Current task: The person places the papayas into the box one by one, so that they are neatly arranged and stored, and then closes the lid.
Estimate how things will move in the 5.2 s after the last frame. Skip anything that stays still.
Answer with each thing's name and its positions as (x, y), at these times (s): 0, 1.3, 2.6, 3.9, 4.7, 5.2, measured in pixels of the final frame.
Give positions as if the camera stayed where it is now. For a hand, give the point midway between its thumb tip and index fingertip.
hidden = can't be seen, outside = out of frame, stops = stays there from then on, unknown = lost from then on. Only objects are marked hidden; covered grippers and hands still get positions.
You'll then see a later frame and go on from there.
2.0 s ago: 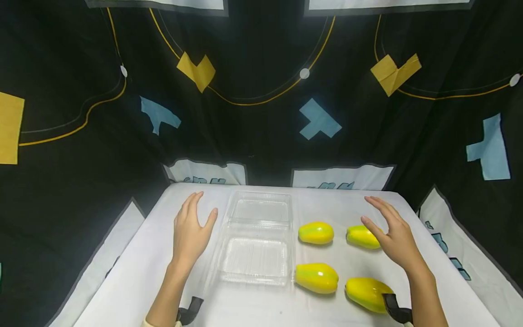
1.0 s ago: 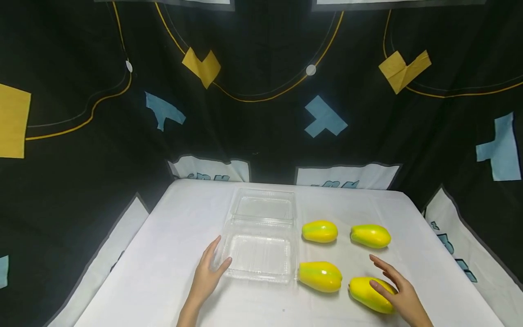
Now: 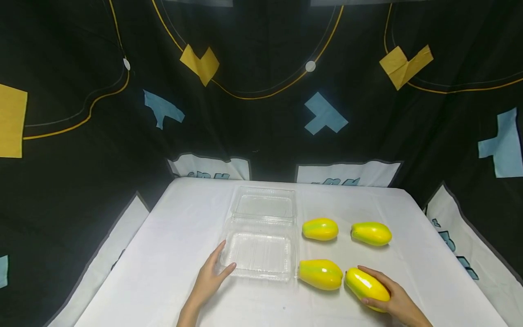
yellow papaya: (368, 289) (333, 233) (243, 225) (243, 234) stops
right hand: (351, 279) (323, 229) (234, 223) (233, 231) (238, 225) (257, 229)

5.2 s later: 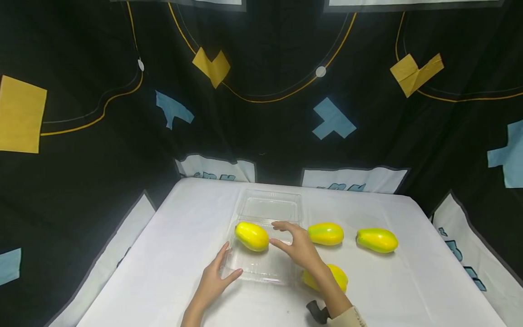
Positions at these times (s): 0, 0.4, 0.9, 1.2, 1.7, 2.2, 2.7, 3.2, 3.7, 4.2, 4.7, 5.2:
yellow papaya: (327, 278) (327, 278) (327, 278) (327, 278) (322, 274) (327, 273) (329, 271) (327, 246) (294, 230) (259, 239) (250, 248) (245, 252)
right hand: (264, 231) (294, 233) (313, 251) (312, 256) (309, 265) (312, 269) (316, 266) (315, 242) (283, 228) (250, 237) (241, 248) (237, 251)

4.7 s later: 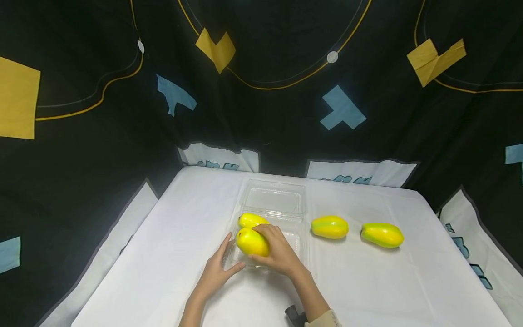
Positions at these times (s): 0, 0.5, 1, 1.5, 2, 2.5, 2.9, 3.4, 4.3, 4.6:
right hand: (245, 241) (241, 244) (240, 245) (238, 245) (238, 245) (238, 245) (239, 245) (239, 244) (320, 202) (351, 202)

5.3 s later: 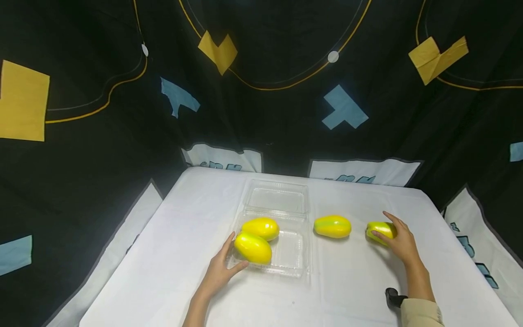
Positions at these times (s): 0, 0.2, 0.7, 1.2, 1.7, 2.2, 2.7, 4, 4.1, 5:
yellow papaya: (382, 233) (384, 232) (385, 232) (384, 234) (373, 231) (340, 208) (293, 216) (288, 227) (288, 227) hidden
right hand: (370, 221) (371, 224) (375, 227) (374, 229) (366, 223) (334, 202) (284, 211) (279, 222) (279, 222) unknown

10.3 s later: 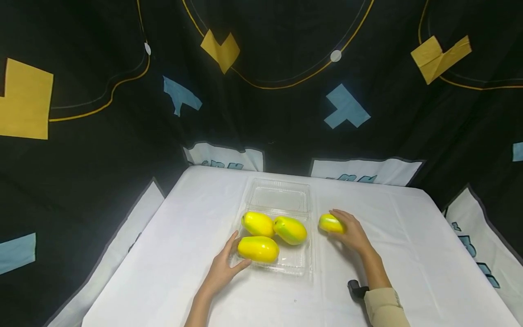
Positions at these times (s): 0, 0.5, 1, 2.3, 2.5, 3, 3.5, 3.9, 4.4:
yellow papaya: (332, 224) (331, 229) (328, 232) (287, 240) (286, 243) (286, 247) stops
right hand: (322, 221) (321, 224) (319, 225) (279, 236) (278, 240) (277, 244) stops

